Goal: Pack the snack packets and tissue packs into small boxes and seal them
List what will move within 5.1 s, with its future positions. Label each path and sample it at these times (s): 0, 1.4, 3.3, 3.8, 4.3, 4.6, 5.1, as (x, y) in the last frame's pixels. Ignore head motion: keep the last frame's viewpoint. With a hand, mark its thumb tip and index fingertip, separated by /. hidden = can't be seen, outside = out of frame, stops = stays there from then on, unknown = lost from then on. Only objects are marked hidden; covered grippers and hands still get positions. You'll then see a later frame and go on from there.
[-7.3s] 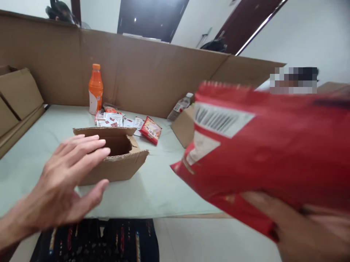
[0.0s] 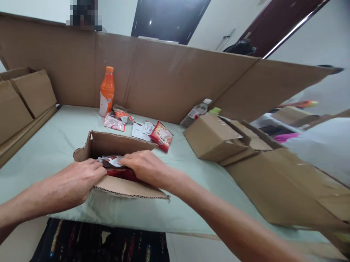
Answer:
small cardboard box: (120, 169) (122, 168) (253, 175) stops
red snack packet: (162, 136) (162, 136) (162, 136) (162, 136) (162, 136) (162, 136) (153, 131)
left hand: (93, 176)/(107, 183) (93, 157)/(91, 139) unknown
right hand: (127, 163)/(121, 167) (146, 146)/(138, 151) (191, 184)/(189, 179) (173, 189)/(170, 183) (172, 190)/(169, 183) (161, 149)/(168, 138) unknown

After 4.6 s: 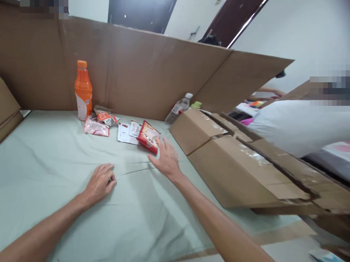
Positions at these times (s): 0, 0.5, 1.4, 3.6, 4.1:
red snack packet: (149, 137) (139, 134) (118, 127) stops
white Super Meal packet: (135, 129) (135, 129) (132, 124) (125, 125) (125, 125)
small cardboard box: hidden hidden hidden (118, 226) (117, 211)
left hand: (110, 182)/(112, 184) (112, 181)/(113, 184) (111, 178)/(110, 184) (69, 211)/(80, 216) (54, 213)/(69, 200)

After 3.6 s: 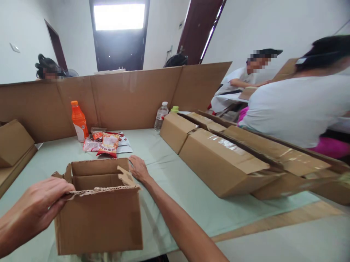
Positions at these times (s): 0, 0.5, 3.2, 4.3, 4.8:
red snack packet: (108, 144) (108, 144) (119, 147) (169, 122) (82, 168)
small cardboard box: (98, 204) (104, 202) hidden (97, 191) hidden
left hand: (67, 193)/(74, 198) (61, 202)/(69, 191) unknown
right hand: (125, 164)/(126, 159) (126, 164)/(127, 159) (119, 147)/(121, 147) (168, 137)/(173, 135) (101, 171)/(100, 174)

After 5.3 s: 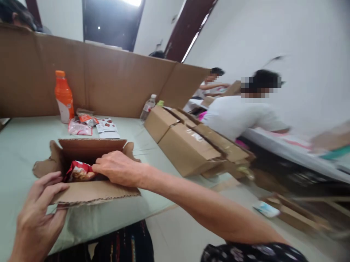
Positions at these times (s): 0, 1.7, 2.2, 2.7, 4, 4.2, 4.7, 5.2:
red snack packet: (81, 172) (99, 177) stops
white Super Meal packet: (107, 126) (107, 126) (104, 128) hidden (76, 173) (94, 171) stops
plain white sachet: (109, 135) (109, 135) (109, 135) (109, 135) (109, 135) (109, 135) (114, 129) (119, 123)
right hand: (102, 172)/(97, 176) (119, 133)/(121, 133) (106, 126)/(108, 127) unknown

